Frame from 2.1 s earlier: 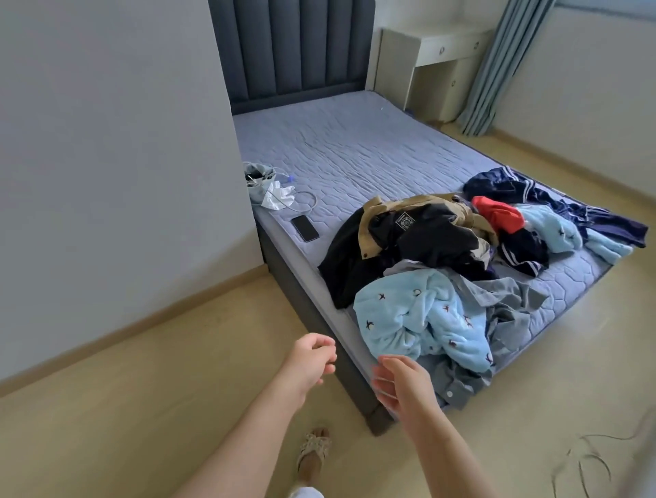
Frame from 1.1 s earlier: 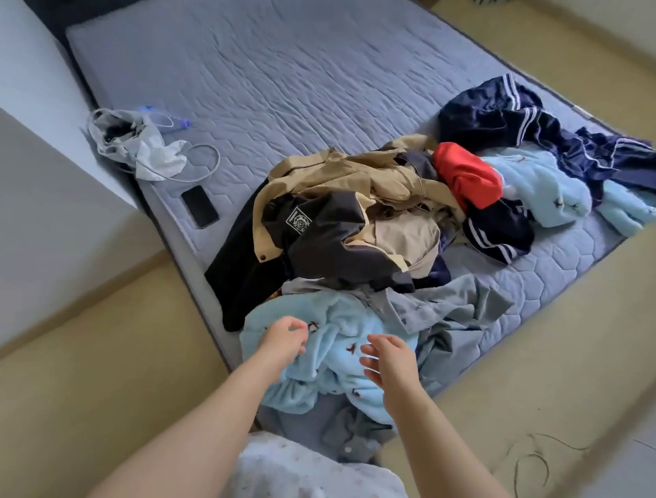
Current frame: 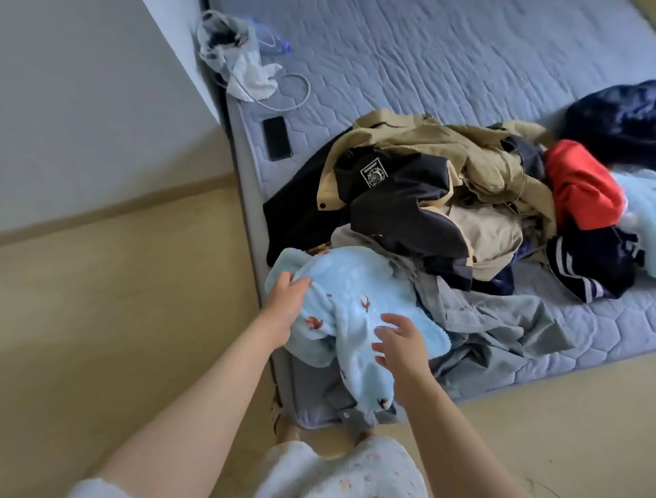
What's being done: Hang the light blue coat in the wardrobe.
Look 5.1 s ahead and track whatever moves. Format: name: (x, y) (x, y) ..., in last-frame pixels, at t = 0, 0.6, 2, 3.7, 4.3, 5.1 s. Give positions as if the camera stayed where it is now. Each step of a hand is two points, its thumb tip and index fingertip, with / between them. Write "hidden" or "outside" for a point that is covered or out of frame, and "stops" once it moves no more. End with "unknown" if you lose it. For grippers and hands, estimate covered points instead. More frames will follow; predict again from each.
light blue fleece coat: (348, 313) (222, 351) (235, 343) (199, 305) outside (90, 280)
left hand: (308, 273)/(309, 281) outside/(102, 84) (60, 190)/(29, 217) (173, 393)/(124, 189) unknown
right hand: (379, 329)/(378, 315) (247, 259)/(216, 208) (271, 268)/(275, 283) (141, 17)/(167, 62) (71, 238)/(9, 102) unknown

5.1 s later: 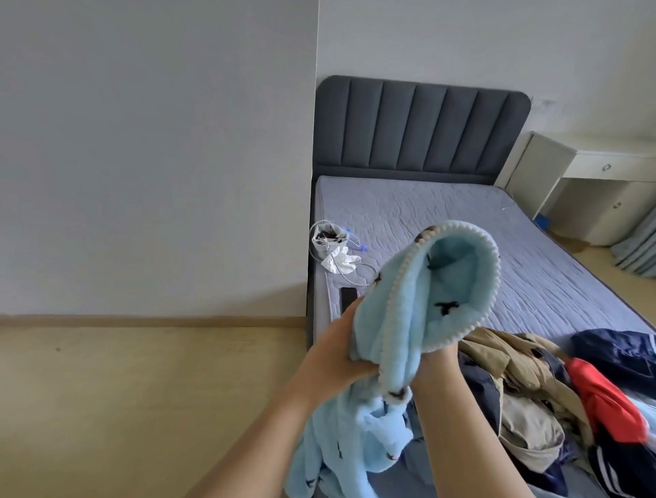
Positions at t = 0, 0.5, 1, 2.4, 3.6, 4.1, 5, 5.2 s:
light blue fleece coat: (390, 354) (340, 318) (271, 397) hidden hidden hidden hidden hidden
left hand: (402, 369)/(389, 294) (296, 234)/(302, 229) (190, 346)/(181, 337) unknown

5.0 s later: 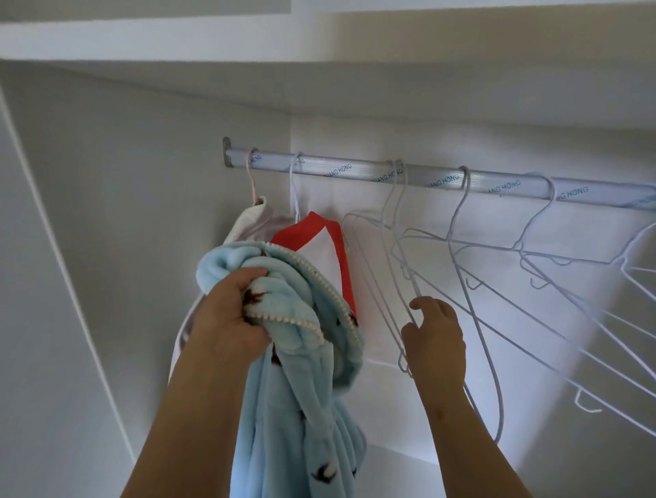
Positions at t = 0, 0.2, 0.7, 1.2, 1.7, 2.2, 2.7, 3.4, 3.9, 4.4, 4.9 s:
light blue fleece coat: (295, 370) (297, 368) (284, 376) outside outside hidden outside outside hidden hidden outside
white wire hanger: (384, 282) (387, 283) (368, 278) (350, 355) outside outside hidden hidden hidden hidden hidden
left hand: (265, 263)/(277, 264) (268, 264)/(274, 265) (256, 268)/(268, 271) (209, 360)/(208, 376) unknown
right hand: (414, 322)/(411, 301) (420, 320)/(416, 307) (393, 289)/(395, 288) (386, 450)/(384, 466) outside unknown

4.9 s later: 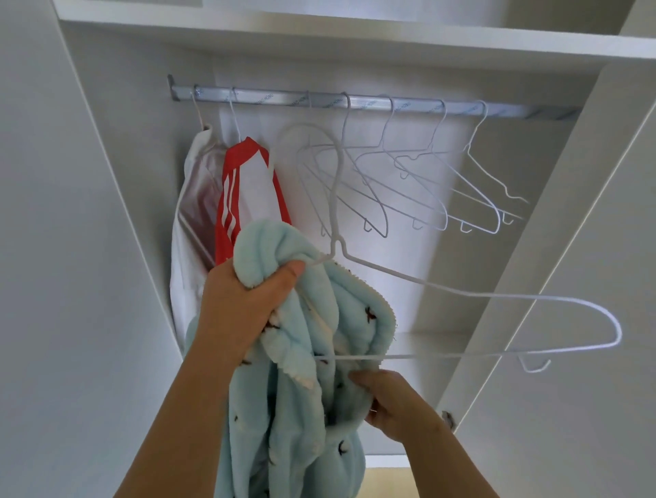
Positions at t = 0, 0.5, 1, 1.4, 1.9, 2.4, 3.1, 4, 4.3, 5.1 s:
light blue fleece coat: (297, 365) (294, 387) (306, 394) (299, 400) (298, 399) (320, 393) (362, 393) (365, 413) (365, 412) (298, 299)
white wire hanger: (369, 303) (294, 314) (287, 332) (296, 353) (267, 247) (316, 260) (385, 259) (386, 268) (404, 276) (301, 162)
left hand: (295, 256)/(280, 261) (219, 292)/(215, 295) (242, 283)/(237, 293) (262, 311)/(241, 307) (291, 291)/(287, 302) (337, 309)/(322, 300) (338, 317)/(334, 290) (322, 302)/(326, 296) (309, 315)/(318, 313) (244, 225)/(250, 223)
right hand: (346, 379)/(351, 376) (442, 302)/(393, 314) (407, 320)/(387, 332) (410, 343)/(416, 345) (313, 392)/(311, 392) (357, 358)/(362, 359) (415, 339)/(412, 342) (405, 343)/(406, 376) (413, 337)/(413, 359) (277, 258)/(270, 242)

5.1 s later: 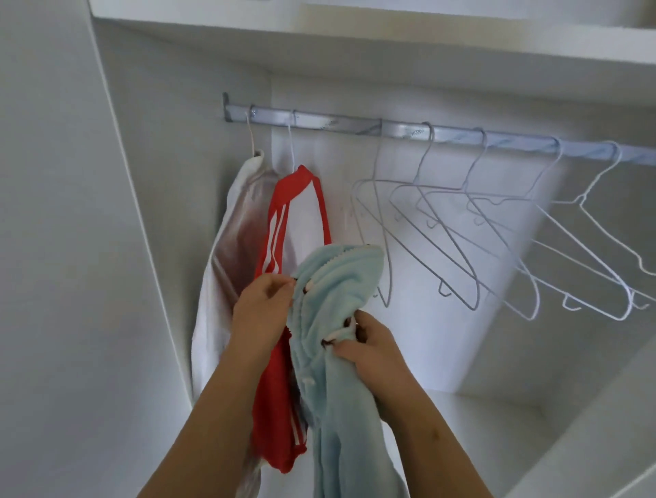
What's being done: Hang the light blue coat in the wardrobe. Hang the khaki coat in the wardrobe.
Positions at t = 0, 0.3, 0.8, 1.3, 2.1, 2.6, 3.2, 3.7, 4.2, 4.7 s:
light blue fleece coat: (343, 375) (328, 310) (339, 266) (330, 275) (319, 300) (319, 300) hidden hidden hidden hidden
white wire hanger: (374, 210) (336, 160) (338, 108) (338, 127) hidden hidden hidden hidden hidden hidden
left hand: (290, 282)/(298, 282) (278, 224)/(284, 223) (277, 228)/(288, 207) (275, 242)/(282, 212) outside outside unknown
right hand: (330, 338)/(323, 315) (318, 253)/(316, 225) (323, 190)/(331, 166) (318, 259)/(330, 234) outside outside unknown

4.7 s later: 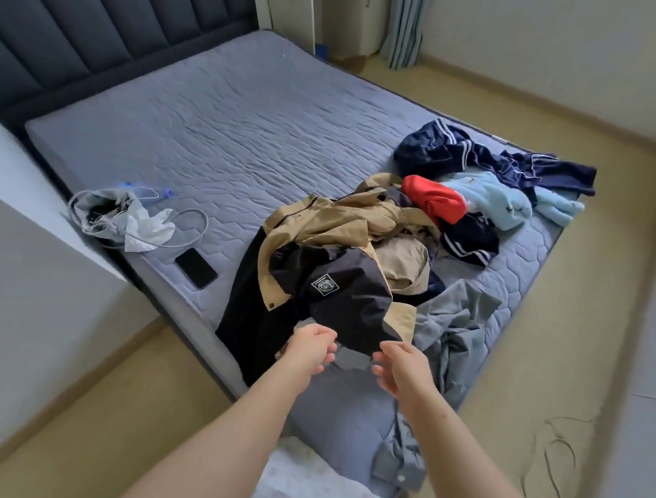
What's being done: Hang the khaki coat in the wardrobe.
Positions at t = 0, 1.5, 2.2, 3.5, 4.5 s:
khaki and black coat: (338, 262) (370, 266) (361, 294) (322, 289) (298, 353)
left hand: (329, 331)/(337, 331) (405, 337)/(402, 348) (305, 294)/(334, 314) (282, 254)/(292, 252) (199, 312)/(194, 306)
right hand: (383, 351)/(382, 351) (379, 301)/(372, 283) (387, 291)/(370, 285) (340, 283)/(334, 228) (267, 335)/(267, 293)

